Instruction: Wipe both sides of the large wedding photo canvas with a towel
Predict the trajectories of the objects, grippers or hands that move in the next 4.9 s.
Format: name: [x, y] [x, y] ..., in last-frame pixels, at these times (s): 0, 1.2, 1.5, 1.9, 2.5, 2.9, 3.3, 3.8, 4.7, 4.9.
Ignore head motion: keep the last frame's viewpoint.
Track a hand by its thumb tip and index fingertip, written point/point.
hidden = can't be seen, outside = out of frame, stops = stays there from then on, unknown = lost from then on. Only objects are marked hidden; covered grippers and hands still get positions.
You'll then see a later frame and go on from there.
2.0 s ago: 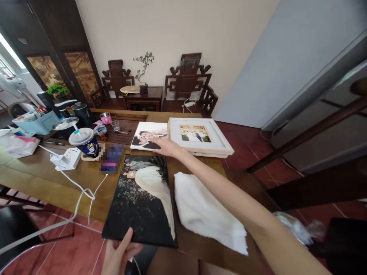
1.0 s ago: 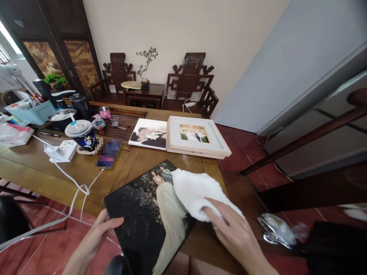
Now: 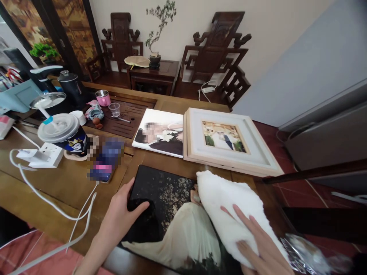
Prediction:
large dark wedding photo canvas: [175, 218] [188, 217] [188, 217] [190, 219] [189, 216] [184, 212] [187, 216] [184, 214] [180, 210] [183, 210]
white towel: [236, 217] [230, 229] [229, 220] [229, 220] [222, 192] outside [224, 190] [231, 270] [228, 250] [223, 199]
left hand: [146, 201]/[138, 178] [149, 207]/[153, 185] [150, 210]/[156, 189] [151, 208]/[155, 188] [155, 204]/[156, 186] [154, 204]/[154, 181] [154, 206]/[155, 183] [153, 205]/[154, 182] stops
right hand: [245, 251]/[228, 248] [235, 265]/[219, 265] [253, 260]/[233, 261] [253, 262]/[218, 251] [240, 229]/[204, 205] outside [243, 230]/[206, 203] outside outside [242, 239]/[207, 213]

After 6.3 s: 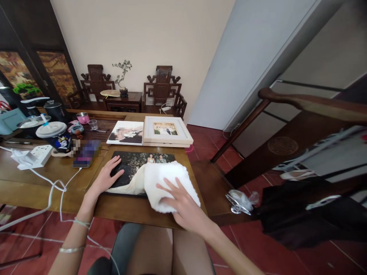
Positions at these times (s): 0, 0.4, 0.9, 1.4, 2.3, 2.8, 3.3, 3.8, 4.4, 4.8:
white towel: [169, 185] [165, 160] [170, 190] [166, 154] [167, 155] [171, 193] [164, 165] [156, 164] [144, 197] [141, 154]
right hand: [181, 208]/[159, 202] [172, 174]/[155, 166] [184, 216]/[161, 210] [169, 164]/[155, 159] [172, 169]/[157, 162] [188, 221]/[164, 216] [169, 185]/[152, 176] [161, 181]/[144, 173] [150, 220]/[130, 217] [140, 165]/[127, 158]

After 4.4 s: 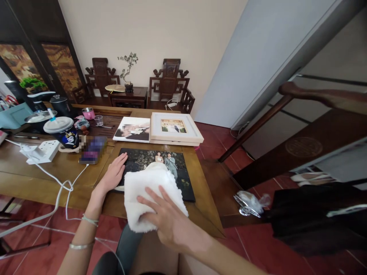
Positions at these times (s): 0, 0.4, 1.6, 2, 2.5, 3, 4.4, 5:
white towel: [153, 196] [148, 151] [142, 184] [147, 152] [168, 151] [174, 178] [174, 157] [176, 160]
right hand: [159, 221]/[139, 217] [148, 163]/[134, 155] [150, 207]/[131, 207] [145, 163]/[133, 157] [165, 160]/[155, 154] [182, 200]/[164, 194] [179, 174]/[165, 168] [180, 172]/[166, 166]

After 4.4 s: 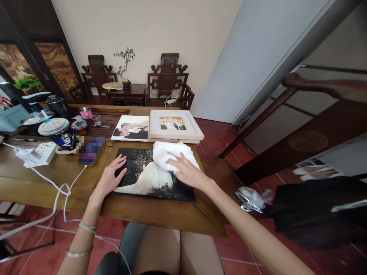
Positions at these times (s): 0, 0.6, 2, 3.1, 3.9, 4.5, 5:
white towel: [174, 157] [176, 159] [181, 201] [158, 171] [160, 180] [140, 186] [141, 152]
left hand: [128, 168]/[130, 160] [126, 167]/[129, 159] [126, 167]/[128, 158] [125, 167]/[128, 158] [125, 168]/[128, 158] [116, 161]/[122, 152] [126, 167]/[128, 160]
right hand: [179, 173]/[165, 168] [180, 172]/[166, 166] [198, 232]/[178, 229] [163, 192]/[147, 184] [168, 203]/[149, 195] [144, 211]/[127, 209] [134, 157]/[128, 155]

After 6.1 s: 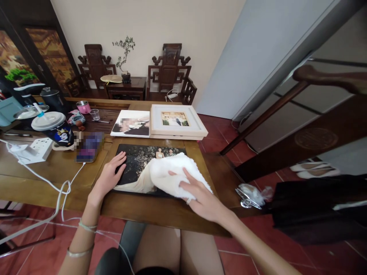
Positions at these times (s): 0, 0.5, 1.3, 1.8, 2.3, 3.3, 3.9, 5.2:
white towel: [178, 176] [181, 153] [181, 150] [185, 198] [179, 150] [181, 152] [170, 167] [152, 173]
right hand: [188, 197]/[174, 193] [181, 162]/[172, 157] [180, 157]/[171, 150] [206, 231]/[186, 227] [179, 158]/[169, 152] [183, 164]/[172, 160] [182, 187]/[165, 182] [155, 197]/[138, 188]

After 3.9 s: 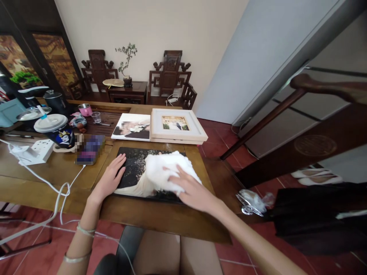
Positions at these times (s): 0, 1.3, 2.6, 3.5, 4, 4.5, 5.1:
white towel: [170, 171] [153, 176] [176, 169] [152, 155] [158, 153] [177, 183] [178, 155]
right hand: [182, 191]/[165, 186] [154, 201]/[138, 192] [177, 187]/[164, 180] [146, 162]/[137, 158] [153, 155]/[147, 152] [188, 208]/[175, 207] [177, 161]/[170, 156]

